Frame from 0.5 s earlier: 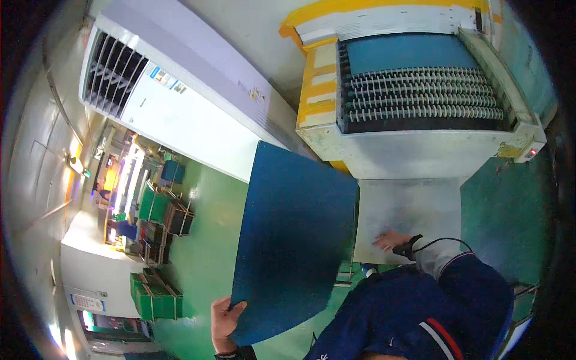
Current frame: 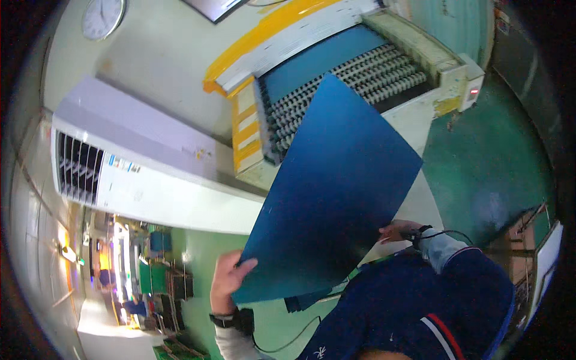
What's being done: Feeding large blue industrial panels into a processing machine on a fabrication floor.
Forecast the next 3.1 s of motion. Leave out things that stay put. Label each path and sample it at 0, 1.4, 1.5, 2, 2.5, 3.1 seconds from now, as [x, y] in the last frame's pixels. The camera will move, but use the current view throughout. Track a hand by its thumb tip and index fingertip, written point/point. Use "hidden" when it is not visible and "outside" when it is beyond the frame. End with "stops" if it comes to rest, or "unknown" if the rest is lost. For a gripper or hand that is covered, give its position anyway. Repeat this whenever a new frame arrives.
large blue panel: [324, 193] [369, 124] [366, 122] [360, 121] [358, 117] [356, 114]
left hand: [255, 263]/[252, 259] [288, 256]/[292, 259] [310, 280]/[310, 281] [327, 277]/[329, 277] [328, 283]/[329, 281] [328, 286]/[330, 285]
right hand: [384, 234]/[377, 236] [389, 170]/[391, 175] [389, 167]/[391, 171] [384, 161]/[385, 165] [383, 156]/[383, 160] [382, 149]/[384, 151]

